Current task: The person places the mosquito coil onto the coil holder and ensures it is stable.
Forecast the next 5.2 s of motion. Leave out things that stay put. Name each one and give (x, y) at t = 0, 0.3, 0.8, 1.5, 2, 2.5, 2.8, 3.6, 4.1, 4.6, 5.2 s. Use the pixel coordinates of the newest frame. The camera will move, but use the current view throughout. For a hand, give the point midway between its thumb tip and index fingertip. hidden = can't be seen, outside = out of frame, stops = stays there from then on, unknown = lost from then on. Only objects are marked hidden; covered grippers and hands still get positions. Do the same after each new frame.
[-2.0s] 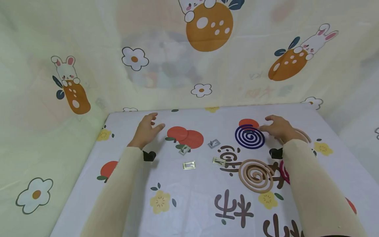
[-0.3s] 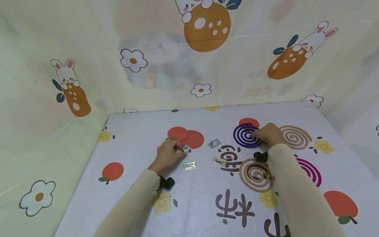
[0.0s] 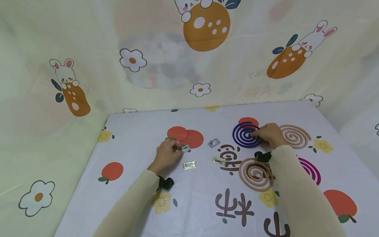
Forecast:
purple mosquito coil: (247, 135) (248, 135) (247, 136) (247, 137) (244, 141) (240, 150) (236, 155) (225, 166) (220, 168) (217, 170) (213, 172)
small metal coil holder: (185, 148) (184, 149) (180, 148) (196, 166) (209, 178) (212, 177) (213, 177) hidden hidden hidden hidden
left hand: (188, 150) (186, 149) (182, 148) (197, 167) (211, 176) (214, 175) (215, 175) (213, 181) stops
right hand: (258, 135) (258, 133) (258, 133) (257, 134) (256, 137) (252, 144) (249, 149) (237, 159) (232, 161) (228, 161) (224, 164)

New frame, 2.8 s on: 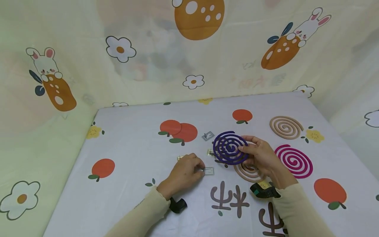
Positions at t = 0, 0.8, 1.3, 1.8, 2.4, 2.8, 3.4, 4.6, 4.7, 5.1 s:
purple mosquito coil: (230, 148) (220, 160) (215, 162) (212, 163) (207, 166) stops
left hand: (210, 169) (208, 175) stops
right hand: (243, 141) (232, 152) (227, 154) (223, 155) (219, 157) stops

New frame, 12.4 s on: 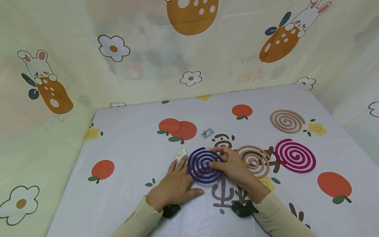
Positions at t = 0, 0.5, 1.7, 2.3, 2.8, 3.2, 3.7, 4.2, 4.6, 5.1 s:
right hand: (216, 156) (216, 156) (216, 157) (216, 157) (216, 157) (218, 158) (220, 160) (220, 163) stops

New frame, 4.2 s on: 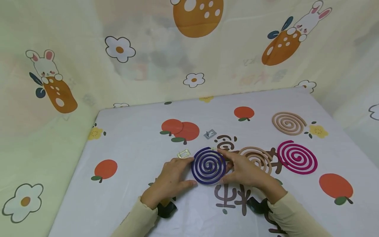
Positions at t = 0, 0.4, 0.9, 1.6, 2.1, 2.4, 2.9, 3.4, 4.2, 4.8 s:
purple mosquito coil: (209, 166) (208, 167) (207, 167) (207, 168) (206, 170) (206, 170) (205, 169) (203, 169) (188, 171) (170, 167)
left hand: (201, 169) (202, 169) (202, 169) (201, 171) (200, 171) (201, 171) (200, 171) (198, 171) (182, 172) (165, 168)
right hand: (223, 163) (222, 164) (221, 165) (221, 166) (219, 167) (220, 167) (220, 166) (217, 166) (201, 168) (185, 164)

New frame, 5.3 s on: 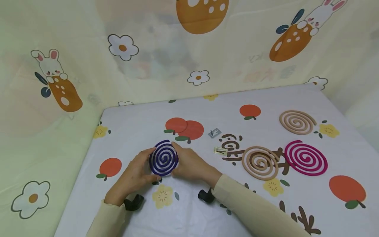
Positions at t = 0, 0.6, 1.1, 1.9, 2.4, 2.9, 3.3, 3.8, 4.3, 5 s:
purple mosquito coil: (164, 159) (160, 152) (161, 147) (167, 138) (170, 134) stops
left hand: (166, 161) (163, 154) (165, 149) (170, 141) (171, 137) (172, 137) (173, 136) (173, 136) stops
right hand: (178, 157) (174, 152) (175, 147) (181, 139) (184, 137) (184, 133) (185, 131) (186, 133) (186, 133) (187, 127)

